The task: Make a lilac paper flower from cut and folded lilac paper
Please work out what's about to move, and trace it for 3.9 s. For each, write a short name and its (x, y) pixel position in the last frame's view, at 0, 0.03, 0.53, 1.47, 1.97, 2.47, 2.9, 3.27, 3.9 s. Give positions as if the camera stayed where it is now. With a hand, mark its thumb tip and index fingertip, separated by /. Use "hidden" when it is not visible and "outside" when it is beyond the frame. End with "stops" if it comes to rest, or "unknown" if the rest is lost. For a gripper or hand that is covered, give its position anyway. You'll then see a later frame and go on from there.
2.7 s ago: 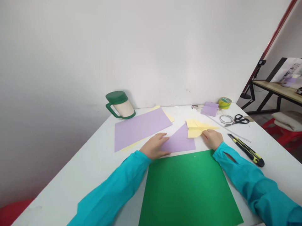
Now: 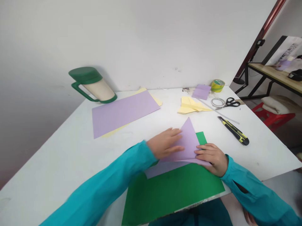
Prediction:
folded lilac paper: (184, 149) (184, 149) (185, 166) (186, 169) (182, 162) (197, 162) (202, 151) stops
left hand: (181, 150)/(183, 135) (177, 154)/(181, 141) (161, 195)/(169, 192) (181, 156)/(180, 160) (153, 172)/(153, 164) (171, 216)/outside (159, 167)/(167, 156) (158, 162)/(163, 151) (184, 186)/(185, 166)
right hand: (199, 161)/(195, 158) (200, 160)/(196, 157) (209, 165)/(203, 165) (204, 172)/(198, 157) outside/(184, 180) (213, 182)/(197, 175) (213, 171)/(211, 174) (213, 162)/(218, 161) (212, 165)/(210, 155)

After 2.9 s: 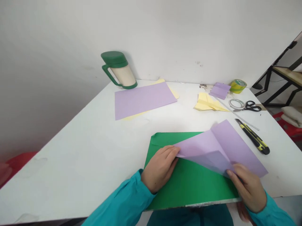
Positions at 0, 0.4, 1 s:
left hand: (175, 158)/(183, 149) (173, 153)/(179, 143) (196, 182)/(198, 163)
right hand: (229, 174)/(226, 176) (228, 164)/(232, 164) (227, 168)/(224, 157)

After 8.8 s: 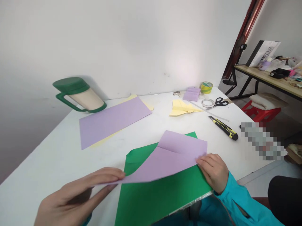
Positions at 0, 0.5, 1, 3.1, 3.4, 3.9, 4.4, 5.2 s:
folded lilac paper: (170, 158) (175, 156) (178, 157) (173, 152) (179, 144) (180, 144) stops
black and yellow utility knife: (225, 128) (225, 128) (225, 128) (223, 126) (223, 124) (215, 143) (207, 138) (215, 154)
left hand: (107, 178)/(113, 174) (170, 179)/(178, 177) (158, 150)/(165, 154) unknown
right hand: (200, 162)/(196, 160) (188, 186)/(183, 184) (203, 152)/(199, 151) (222, 132)/(223, 124) (223, 130)/(227, 126) (216, 149)/(217, 141) (210, 143)/(209, 136) (219, 156)/(212, 146)

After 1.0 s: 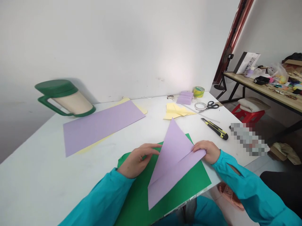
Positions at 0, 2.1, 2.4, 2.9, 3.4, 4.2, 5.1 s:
folded lilac paper: (172, 160) (166, 156) (173, 147) (173, 148) stops
black and yellow utility knife: (216, 129) (214, 127) (213, 126) (207, 143) (200, 139) (207, 153) (207, 153)
right hand: (196, 154)/(192, 152) (213, 134)/(214, 126) (214, 132)/(218, 128) (209, 149)/(209, 142) (203, 144)/(202, 138) (211, 156)/(205, 147) (213, 157)/(205, 149)

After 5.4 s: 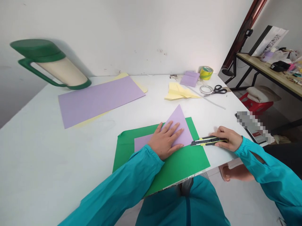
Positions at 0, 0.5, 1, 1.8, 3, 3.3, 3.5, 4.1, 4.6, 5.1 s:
black and yellow utility knife: (210, 141) (205, 124) (207, 132) (209, 141) (203, 144) (203, 145) (200, 146) (198, 148) (196, 149) (195, 149)
left hand: (183, 145)/(183, 130) (183, 149)/(180, 125) (181, 144)/(179, 125) (179, 138)/(179, 127) (179, 137)/(179, 126) (179, 136)/(180, 126) (178, 136)/(179, 126) (178, 135)/(179, 125) (167, 140)/(174, 130) (167, 140)/(174, 130)
right hand: (216, 144)/(209, 135) (207, 128)/(206, 121) (209, 136)/(204, 127) (212, 145)/(206, 136) (208, 148)/(203, 139) (206, 149)/(201, 140) (204, 150)/(200, 141) (201, 152)/(197, 142) (200, 152)/(197, 143) (199, 153)/(195, 143)

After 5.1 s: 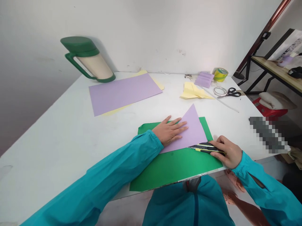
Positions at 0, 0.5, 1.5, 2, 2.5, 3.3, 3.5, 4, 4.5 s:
black and yellow utility knife: (208, 148) (203, 148) (206, 149) (196, 150) (194, 151) (191, 153) (189, 152) (187, 154) (183, 155)
right hand: (211, 152)/(207, 143) (208, 153)/(204, 143) (210, 153)/(208, 143) (201, 156)/(199, 145) (199, 156)/(198, 145) (195, 157)/(194, 146) (193, 158)/(192, 146) (191, 159)/(190, 148) (187, 160)/(187, 149)

